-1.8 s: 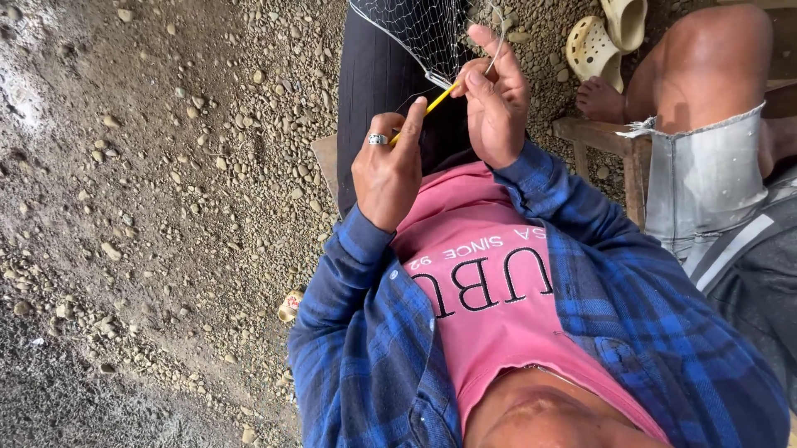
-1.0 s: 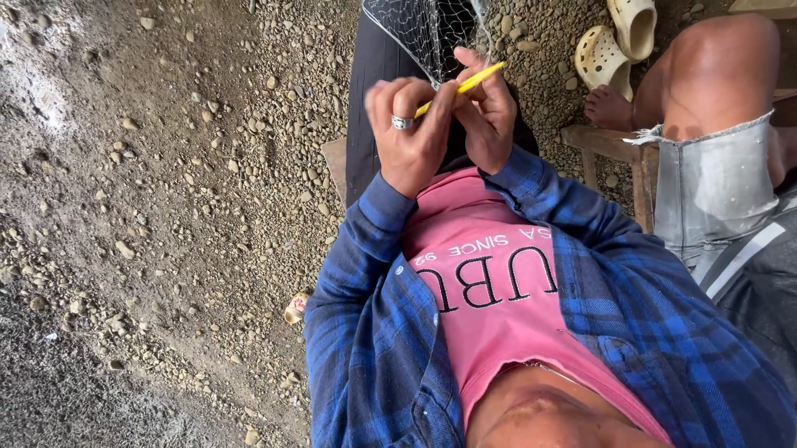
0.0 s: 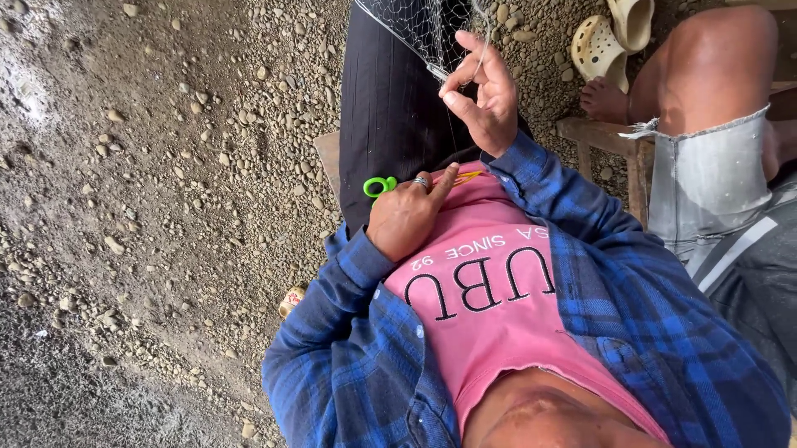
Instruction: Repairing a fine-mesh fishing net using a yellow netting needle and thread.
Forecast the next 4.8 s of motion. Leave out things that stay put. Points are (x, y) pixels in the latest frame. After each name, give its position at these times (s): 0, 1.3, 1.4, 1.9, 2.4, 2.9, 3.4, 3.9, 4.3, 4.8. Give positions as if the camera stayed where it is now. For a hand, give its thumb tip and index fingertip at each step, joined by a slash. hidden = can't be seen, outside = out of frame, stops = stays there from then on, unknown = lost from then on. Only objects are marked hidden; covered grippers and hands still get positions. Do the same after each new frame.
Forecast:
yellow netting needle: (458, 179) (435, 77) (437, 79) (458, 114) (701, 295) (765, 281) (766, 275) (769, 283) stops
fine-mesh fishing net: (426, 27) (443, 21) (444, 21) (430, 20) (424, 24) (423, 19) stops
left hand: (427, 194)/(453, 165) (422, 62)/(418, 66) (416, 66)/(426, 71) (461, 102)/(471, 104) (623, 249)/(688, 272) (664, 230)/(743, 252) (662, 225)/(741, 246) (670, 231)/(748, 254) (673, 235)/(753, 253) (676, 226)/(760, 254)
right hand: (447, 92)/(459, 39) (491, 67)/(472, 64) (489, 68)/(470, 66) (475, 82)/(461, 81) (480, 57)/(478, 52) (481, 68)/(487, 42) (479, 54)/(485, 38) (477, 68)/(488, 58) (483, 55)/(495, 40) (484, 66)/(494, 56)

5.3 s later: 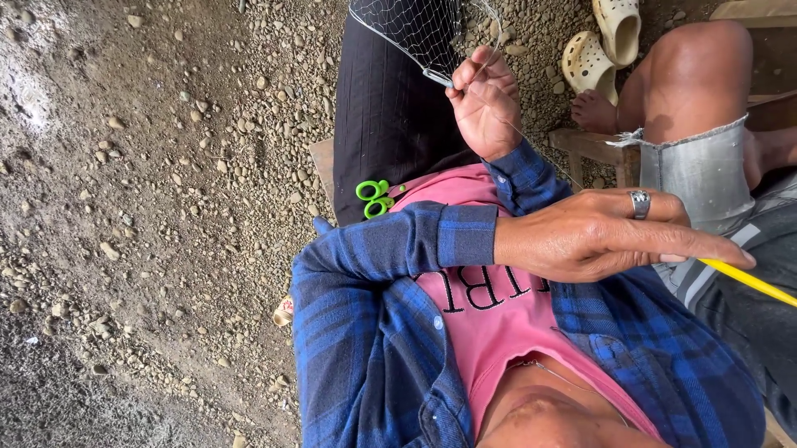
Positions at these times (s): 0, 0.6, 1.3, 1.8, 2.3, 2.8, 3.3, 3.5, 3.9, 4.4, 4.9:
yellow netting needle: (745, 277) (749, 268) (749, 260) (751, 262) (752, 262) (751, 256) (408, 31) (429, 101) (422, 102) (455, 77) (408, 86)
fine-mesh fishing net: (416, 29) (417, 27) (416, 29) (417, 28) (415, 25) (418, 24) (447, 50) (420, 40) (421, 34) (412, 25) (414, 31)
left hand: (656, 235)/(728, 249) (662, 233)/(737, 238) (662, 220)/(741, 238) (664, 230)/(741, 238) (668, 222)/(745, 240) (663, 232)/(739, 232) (442, 31)/(448, 13) (398, 111)/(420, 94) (385, 121)/(413, 102) (437, 94)/(437, 63) (373, 95)/(391, 72)
right hand: (471, 85)/(478, 60) (471, 85)/(486, 53) (478, 74)/(488, 66) (479, 76)/(488, 68) (476, 82)/(480, 75) (471, 84)/(477, 80) (470, 92)/(469, 92) (465, 93)/(454, 89) (457, 97)/(455, 92) (433, 102)/(425, 91) (433, 86)/(434, 85)

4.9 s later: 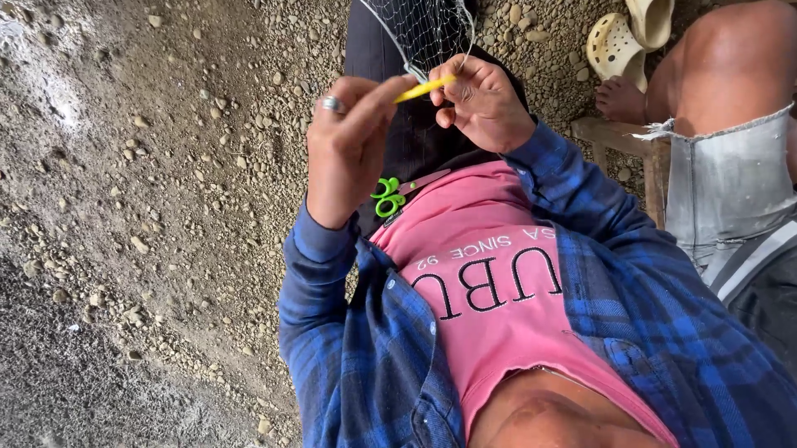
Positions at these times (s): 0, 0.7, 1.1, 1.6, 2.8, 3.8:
yellow netting needle: (418, 91) (435, 153) (361, 172) (470, 204) (424, 116) (438, 104)
left hand: (384, 101)/(401, 77) (463, 164)/(478, 157) (355, 196)/(364, 167) (453, 212)/(470, 187) (394, 140)/(413, 112) (406, 119)/(426, 100)
right hand: (446, 87)/(447, 85) (433, 103)/(437, 97) (442, 94)/(446, 88) (436, 112)/(438, 108) (469, 79)/(465, 80) (468, 83)/(465, 86)

